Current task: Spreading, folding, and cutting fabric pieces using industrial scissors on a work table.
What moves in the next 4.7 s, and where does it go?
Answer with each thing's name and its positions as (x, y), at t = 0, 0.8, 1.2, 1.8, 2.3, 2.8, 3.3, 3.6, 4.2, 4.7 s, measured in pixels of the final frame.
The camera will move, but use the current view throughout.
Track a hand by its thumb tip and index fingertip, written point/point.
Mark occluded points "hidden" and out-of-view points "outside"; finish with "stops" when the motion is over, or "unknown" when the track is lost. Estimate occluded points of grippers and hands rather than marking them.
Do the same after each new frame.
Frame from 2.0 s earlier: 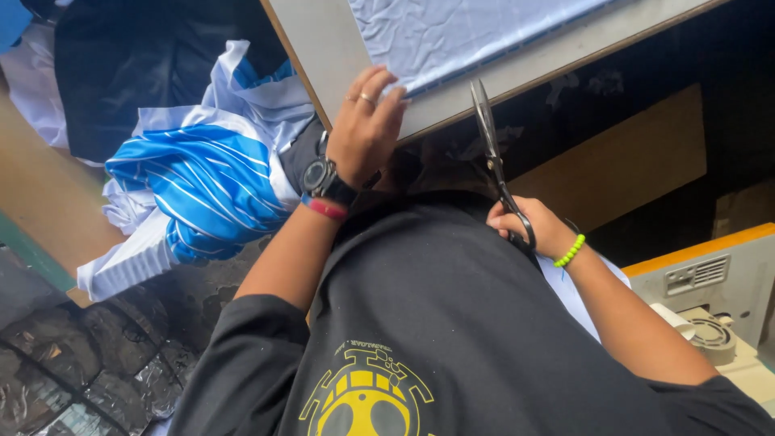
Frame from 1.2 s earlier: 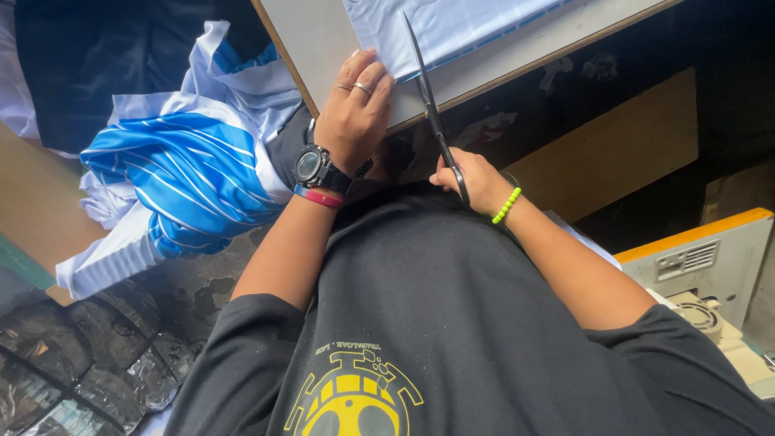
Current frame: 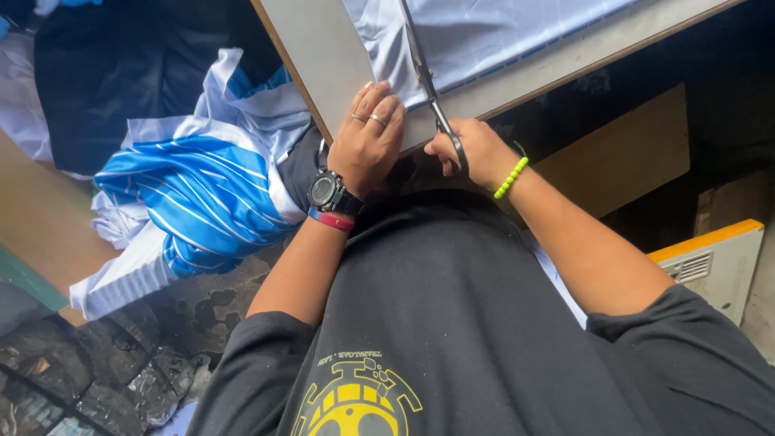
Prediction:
large black-handled tailor's scissors: (426, 80) (414, 47) (508, 152) (483, 137) (477, 123) (473, 94) (471, 64) (467, 55) (464, 26) (562, 158)
left hand: (393, 114)/(404, 105) (404, 114)/(404, 105) (426, 107)/(429, 99) (430, 94)/(441, 90) (434, 95)/(441, 94) (435, 95)/(441, 94) (436, 96)/(441, 95) (435, 96)/(440, 95) (440, 98)/(442, 90) (471, 78)/(485, 73)
right hand: (430, 145)/(446, 162) (418, 113)/(434, 133) (509, 206)/(527, 221) (487, 195)/(497, 207) (479, 182)/(487, 191) (474, 157)/(486, 171) (472, 135)/(485, 151) (470, 127)/(489, 147) (461, 95)/(478, 116) (559, 210)/(575, 221)

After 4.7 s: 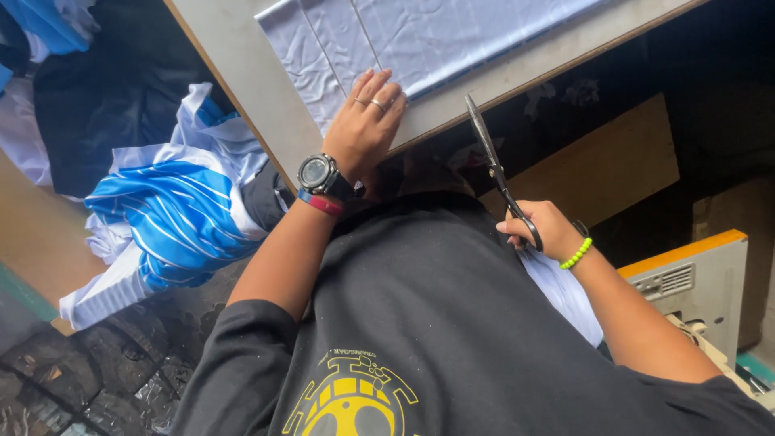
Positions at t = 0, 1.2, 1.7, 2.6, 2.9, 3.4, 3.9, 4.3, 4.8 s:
large black-handled tailor's scissors: (496, 173) (453, 136) (466, 163) (454, 141) (453, 137) (447, 119) (442, 99) (434, 85) (427, 59)
right hand: (496, 224)/(512, 234) (458, 194)/(470, 201) (473, 218)/(475, 230) (458, 197)/(469, 210) (458, 193)/(468, 207) (452, 176)/(462, 189) (448, 159)/(455, 173) (445, 145)/(451, 161) (436, 122)/(440, 140)

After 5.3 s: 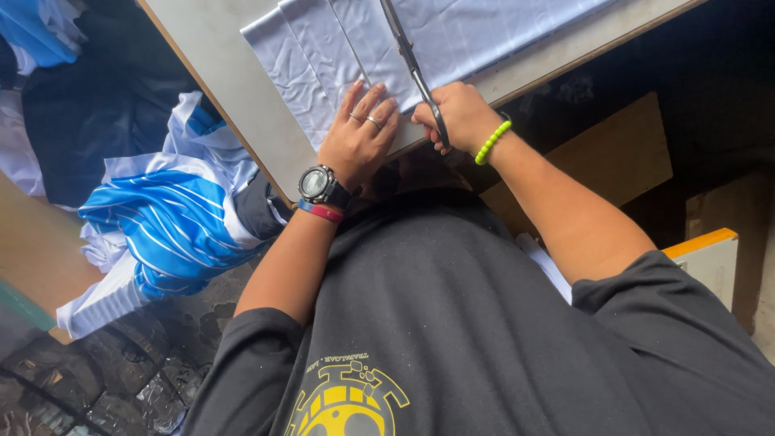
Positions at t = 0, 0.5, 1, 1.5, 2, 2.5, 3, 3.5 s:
large black-handled tailor's scissors: (408, 55) (518, 167) (481, 131) (476, 121) (472, 101) (468, 81) (462, 61) (451, 33)
left hand: (392, 118)/(397, 114) (425, 97)/(434, 95) (430, 96)/(434, 96) (425, 98)/(435, 96) stops
right hand: (413, 116)/(427, 135) (516, 219)/(528, 233) (488, 188)/(495, 200) (479, 177)/(492, 188) (478, 160)/(486, 173) (474, 139)/(479, 153) (469, 123)/(475, 139) (457, 96)/(464, 114)

